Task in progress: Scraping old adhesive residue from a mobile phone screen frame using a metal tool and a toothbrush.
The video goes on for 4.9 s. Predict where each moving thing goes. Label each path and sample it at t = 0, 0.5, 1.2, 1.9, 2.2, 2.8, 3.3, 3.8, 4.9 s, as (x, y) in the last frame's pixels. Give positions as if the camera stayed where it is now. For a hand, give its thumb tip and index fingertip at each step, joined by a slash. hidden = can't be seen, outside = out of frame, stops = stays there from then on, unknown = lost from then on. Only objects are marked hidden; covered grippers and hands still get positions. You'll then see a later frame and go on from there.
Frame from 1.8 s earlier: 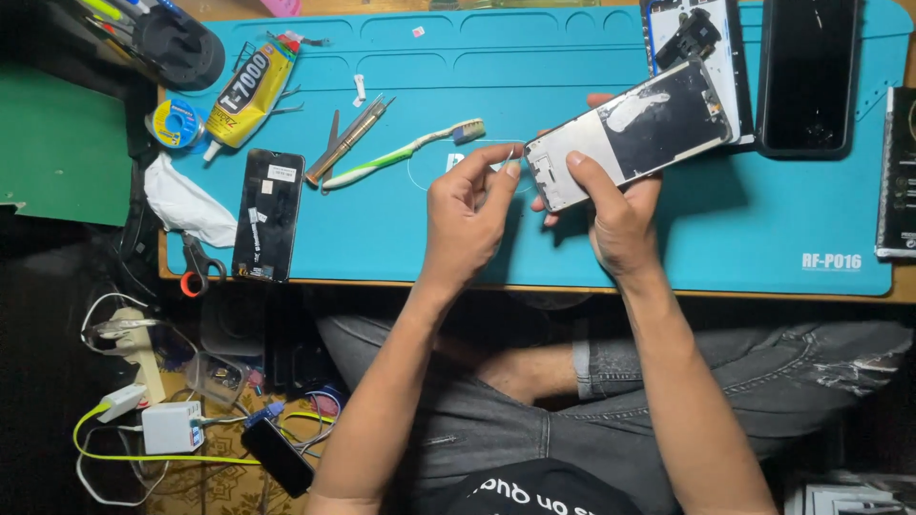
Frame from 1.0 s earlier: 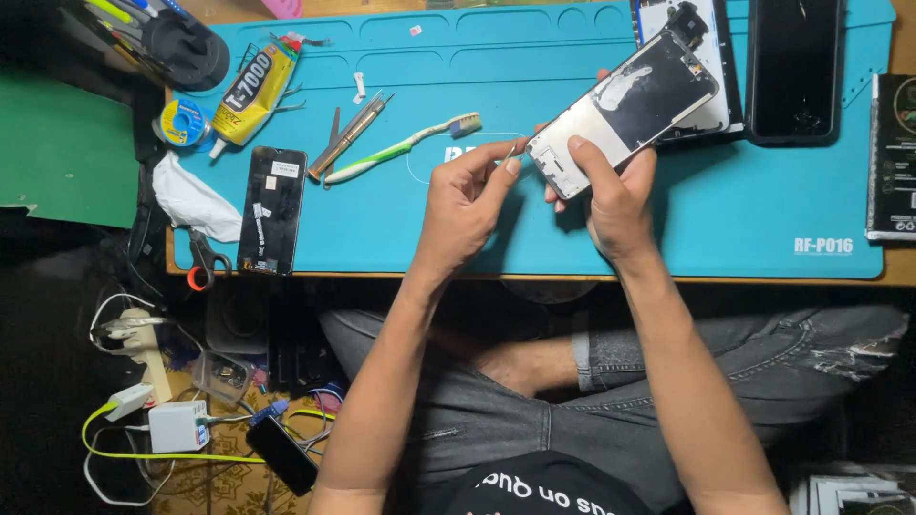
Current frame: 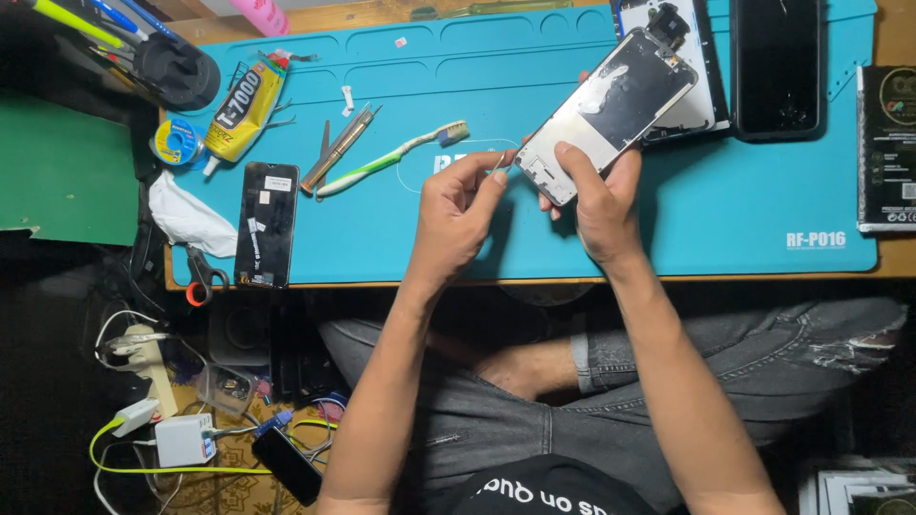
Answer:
black and silver phone frame: (607, 117) (596, 125) (611, 122) (589, 125) (590, 125) (593, 119) (598, 120) (597, 120) (580, 130)
curved metal tweezers: (492, 170) (501, 172) (497, 188) (486, 203) (487, 202) (486, 201) (468, 202) (473, 178) (484, 210)
left hand: (501, 176)/(518, 157) (506, 178)/(517, 174) (511, 190)/(529, 178) (496, 205)/(512, 182) (497, 205)/(515, 184) (497, 202)/(516, 179) (475, 200)/(494, 193) (478, 180)/(490, 202) (492, 215)/(505, 192)
right hand: (563, 153)/(585, 79) (551, 145)/(542, 152) (567, 140)/(558, 147) (564, 162)/(557, 112) (565, 162)/(572, 115) (558, 133)/(568, 136) (568, 135)/(550, 147) (562, 135)/(550, 144) (557, 165)/(548, 123)

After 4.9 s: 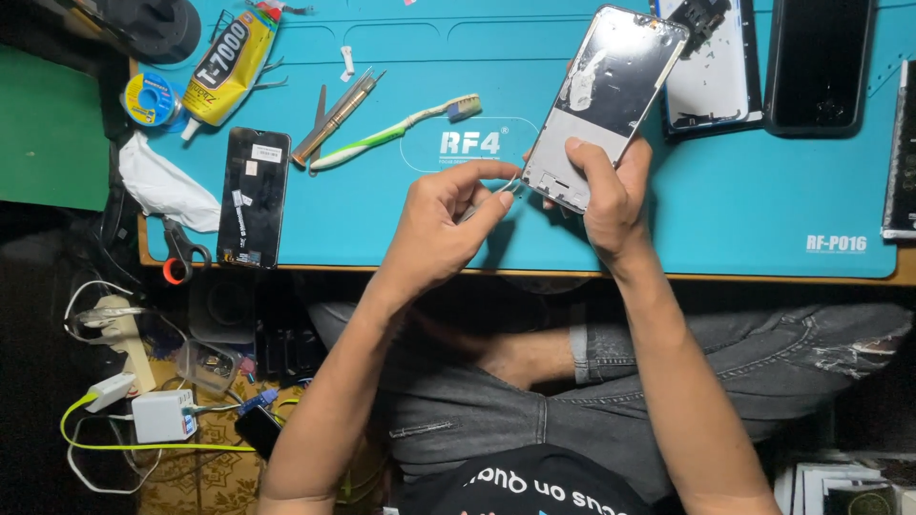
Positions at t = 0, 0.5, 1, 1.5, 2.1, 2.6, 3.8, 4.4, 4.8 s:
black and silver phone frame: (605, 110) (602, 113) (604, 110) (592, 108) (593, 109) (587, 106) (574, 100) (580, 100) (572, 104)
right hand: (577, 149)/(569, 101) (568, 141)/(548, 155) (570, 132)/(551, 136) (567, 140)/(556, 138) (572, 134)/(562, 138) (566, 132)/(553, 139) (558, 142)/(555, 108) stops

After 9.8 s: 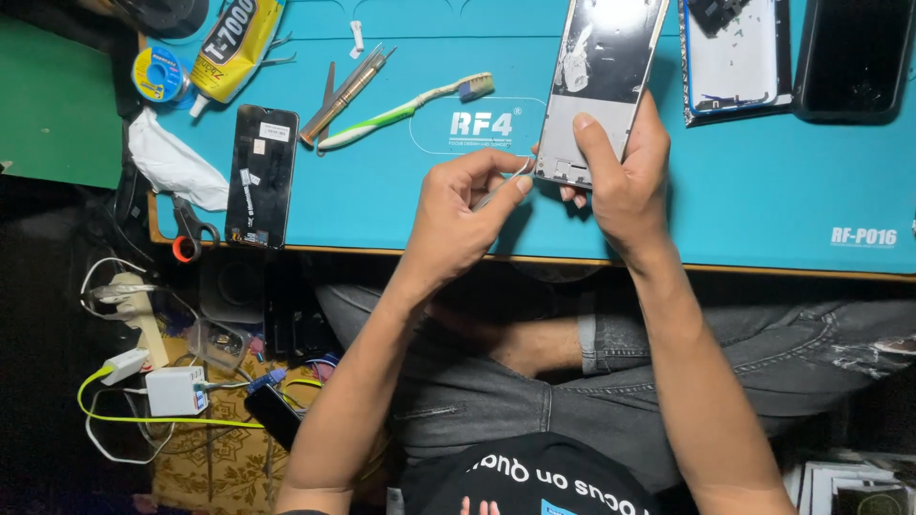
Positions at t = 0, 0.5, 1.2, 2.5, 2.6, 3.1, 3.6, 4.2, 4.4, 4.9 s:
curved metal tweezers: (502, 185) (507, 174) (515, 167) (506, 178) (504, 185) (508, 185) (501, 174) (472, 146) (496, 169) (507, 203)
left hand: (523, 188)/(534, 178) (525, 173)/(529, 179) (532, 164)/(524, 169) (530, 173)/(536, 152) (529, 183)/(536, 160) (528, 188)/(541, 154) (532, 173)/(535, 161) (500, 124)/(507, 158) (504, 164)/(523, 156) (525, 198)/(536, 173)
right hand: (582, 124)/(581, 86) (576, 127)/(577, 91) (582, 115)/(581, 117) (579, 120)/(580, 122) (581, 119)/(582, 123) (581, 120)/(579, 122) (580, 123)/(578, 126) (580, 122)/(581, 127) (590, 116)/(589, 117) (587, 129)/(588, 92)

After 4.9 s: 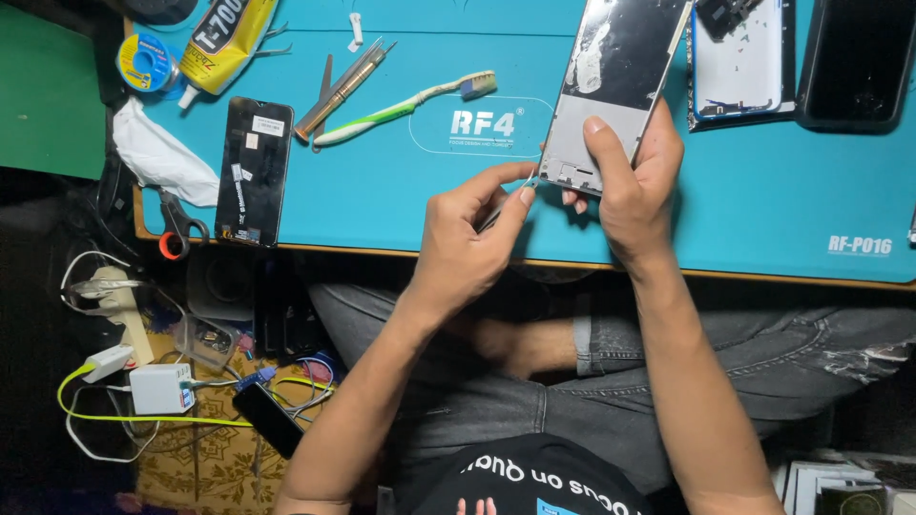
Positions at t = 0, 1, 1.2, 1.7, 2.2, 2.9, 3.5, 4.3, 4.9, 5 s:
black and silver phone frame: (615, 89) (621, 85) (622, 82) (625, 83) (630, 83) (645, 84) (646, 85) (657, 85) stops
curved metal tweezers: (508, 203) (508, 197) (508, 197) (507, 187) (513, 194) (506, 181) (505, 169) stops
left hand: (527, 198)/(538, 173) (526, 197)/(541, 175) (529, 194)/(546, 174) (528, 180)/(549, 165) (531, 190)/(550, 170) (524, 175)/(539, 137) (519, 156)/(531, 116) (523, 157)/(535, 122) (526, 160)/(539, 137) (524, 160)/(536, 137)
right hand: (593, 128)/(595, 90) (593, 124)/(599, 90) (601, 114)/(598, 116) (601, 111)/(600, 110) (608, 106)/(603, 102) (592, 124)/(642, 60) (587, 114)/(614, 67) (579, 135)/(595, 98) (585, 129)/(619, 75) (587, 128)/(618, 76)

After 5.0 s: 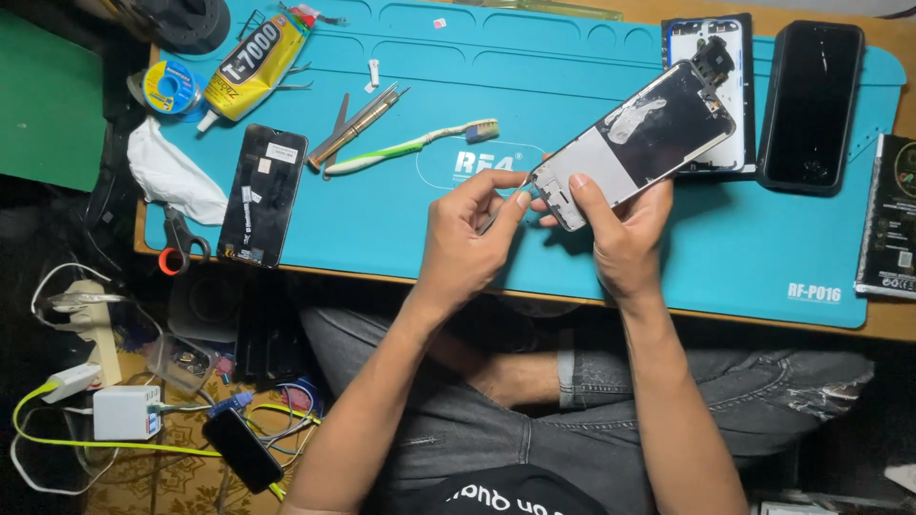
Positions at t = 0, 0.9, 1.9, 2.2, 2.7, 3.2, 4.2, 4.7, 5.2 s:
black and silver phone frame: (631, 146) (635, 143) (619, 146) (622, 144) (609, 153) (595, 156) (586, 158) (591, 157) (594, 155)
curved metal tweezers: (507, 203) (505, 208) (509, 211) (511, 221) (507, 234) stops
left hand: (519, 199)/(531, 180) (517, 198)/(533, 172) (523, 201)/(536, 194) (525, 219)/(544, 199) (520, 231)/(539, 215) (521, 236)/(533, 228) (518, 239)/(530, 228) (517, 242)/(530, 225) (518, 242)/(532, 221)
right hand: (575, 175)/(601, 134) (574, 172)/(598, 134) (576, 176)/(604, 133) (596, 159)/(607, 137) (588, 162)/(599, 135) (575, 178)/(586, 137) (568, 180)/(577, 137) (570, 177)/(579, 140) (573, 174)/(585, 135)

